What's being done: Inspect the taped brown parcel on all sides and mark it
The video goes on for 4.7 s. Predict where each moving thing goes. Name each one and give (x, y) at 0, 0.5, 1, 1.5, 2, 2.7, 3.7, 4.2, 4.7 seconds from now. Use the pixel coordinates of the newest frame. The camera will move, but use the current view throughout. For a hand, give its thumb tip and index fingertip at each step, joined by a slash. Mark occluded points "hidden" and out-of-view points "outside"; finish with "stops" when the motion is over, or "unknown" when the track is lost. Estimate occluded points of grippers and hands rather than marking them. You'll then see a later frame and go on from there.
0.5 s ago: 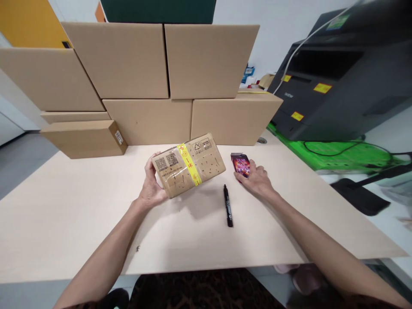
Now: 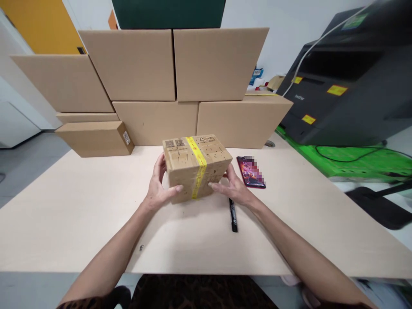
brown parcel with yellow tape: (196, 167) (205, 172) (191, 163) (193, 167) (202, 172) (204, 165) (200, 181) (206, 176) (197, 179)
black marker pen: (233, 214) (233, 214) (233, 214) (231, 171) (237, 175) stops
left hand: (183, 188)/(168, 155) (169, 176)/(176, 158) (176, 172)/(174, 164) (174, 174)/(168, 164) (179, 181)/(179, 169) (177, 177)/(175, 162) (167, 169)/(172, 160) (162, 209)/(168, 160) (153, 165)/(164, 154)
right hand: (211, 185)/(215, 156) (222, 171)/(216, 167) (229, 191)/(236, 196) (231, 175)/(228, 173) (219, 179)/(218, 162) (234, 170)/(232, 155) (230, 177)/(219, 160) (232, 161)/(216, 167) (235, 182)/(218, 160)

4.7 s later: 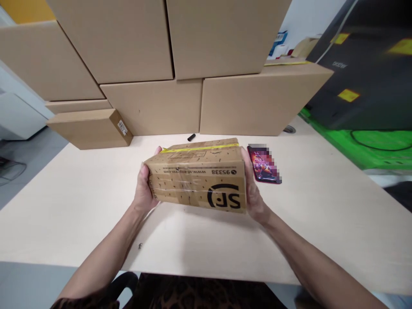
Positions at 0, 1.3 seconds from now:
left hand: (144, 161)/(161, 146) (156, 163)/(167, 154)
right hand: (244, 182)/(223, 152) (225, 181)/(222, 154)

